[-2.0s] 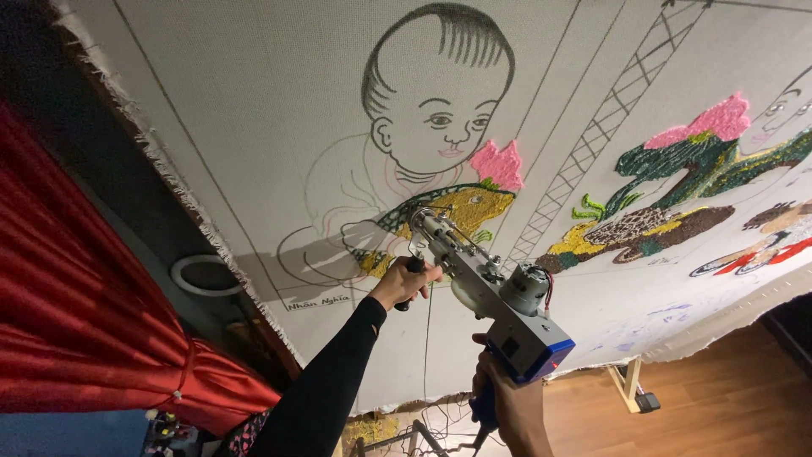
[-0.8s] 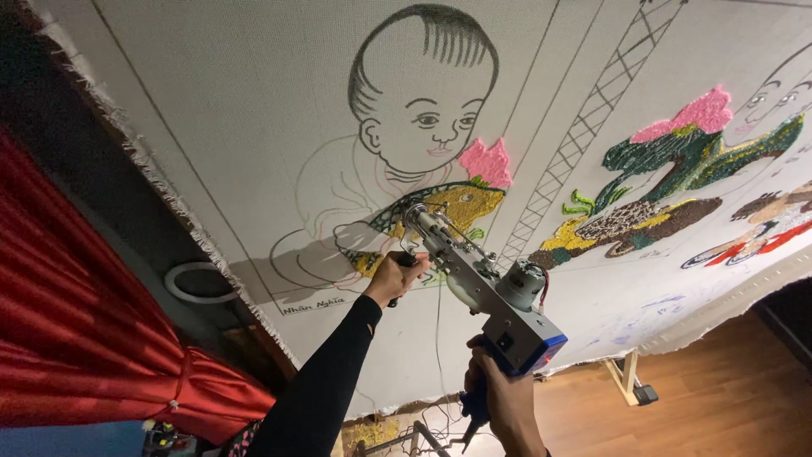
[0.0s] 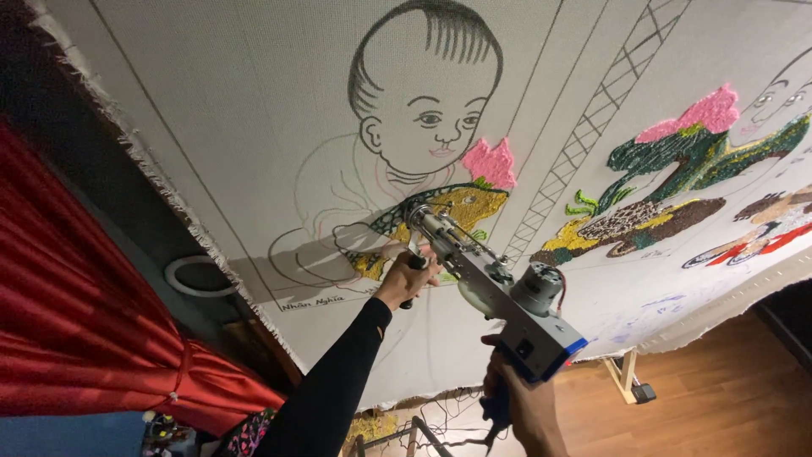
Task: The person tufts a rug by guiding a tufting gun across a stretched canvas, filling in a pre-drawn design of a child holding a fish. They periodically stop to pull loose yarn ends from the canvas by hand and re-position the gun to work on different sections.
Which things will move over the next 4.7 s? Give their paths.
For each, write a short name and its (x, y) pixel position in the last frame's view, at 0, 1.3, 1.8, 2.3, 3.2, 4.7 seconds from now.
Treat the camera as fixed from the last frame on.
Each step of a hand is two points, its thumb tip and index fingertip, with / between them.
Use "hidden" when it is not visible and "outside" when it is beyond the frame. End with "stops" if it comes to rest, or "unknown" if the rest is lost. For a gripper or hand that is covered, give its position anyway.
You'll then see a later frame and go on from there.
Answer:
grey and blue tufting gun: (504, 302) (559, 323) (543, 322) (542, 322) (536, 318) (527, 307)
left hand: (438, 264)/(438, 259) (406, 218)/(396, 220) (406, 215)/(399, 219) (406, 223)/(399, 227) (408, 219)/(403, 219) (455, 289)/(446, 299)
right hand: (497, 359)/(489, 344) (556, 388)/(538, 364) (544, 385)/(528, 363) (543, 387)/(528, 364) (541, 383)/(524, 361) (529, 371)/(511, 352)

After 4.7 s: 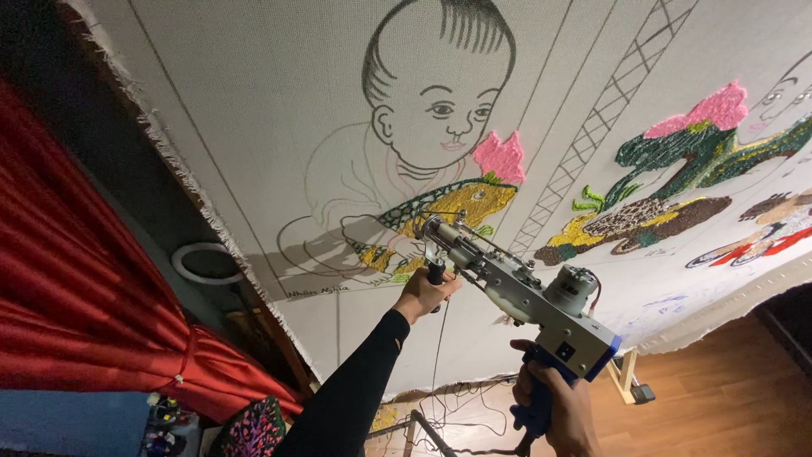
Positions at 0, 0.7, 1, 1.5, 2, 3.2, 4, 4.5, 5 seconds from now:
grey and blue tufting gun: (532, 302) (513, 289) (484, 290) (485, 290) (486, 291) (525, 305) (513, 298) (488, 289) (493, 294)
left hand: (460, 283)/(451, 293) (456, 269)/(451, 269) (436, 257)/(434, 263) (425, 247)/(420, 265) (425, 243)/(419, 260) (457, 273)/(453, 280) (449, 269)/(442, 279) (424, 254)/(426, 249) (425, 252)/(427, 252)
right hand: (533, 365)/(515, 346) (512, 353)/(502, 332) (488, 343)/(486, 325) (477, 344)/(476, 339) (475, 343)/(474, 337) (521, 367)/(511, 346) (513, 355)/(500, 338) (479, 343)/(471, 337) (480, 344)/(472, 336)

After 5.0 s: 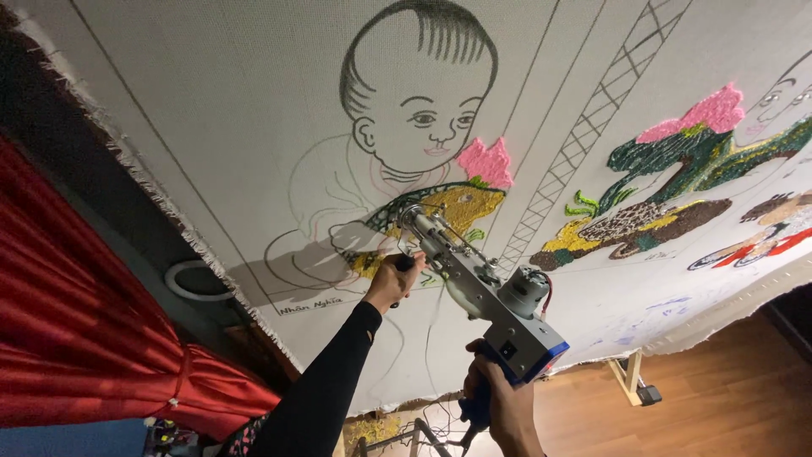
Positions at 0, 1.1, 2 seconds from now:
grey and blue tufting gun: (492, 305) (536, 314) (508, 306)
left hand: (424, 263)/(425, 262) (455, 280)/(456, 283) (442, 272)/(442, 274)
right hand: (480, 359)/(471, 349) (534, 378)/(514, 356) (506, 367)/(491, 349)

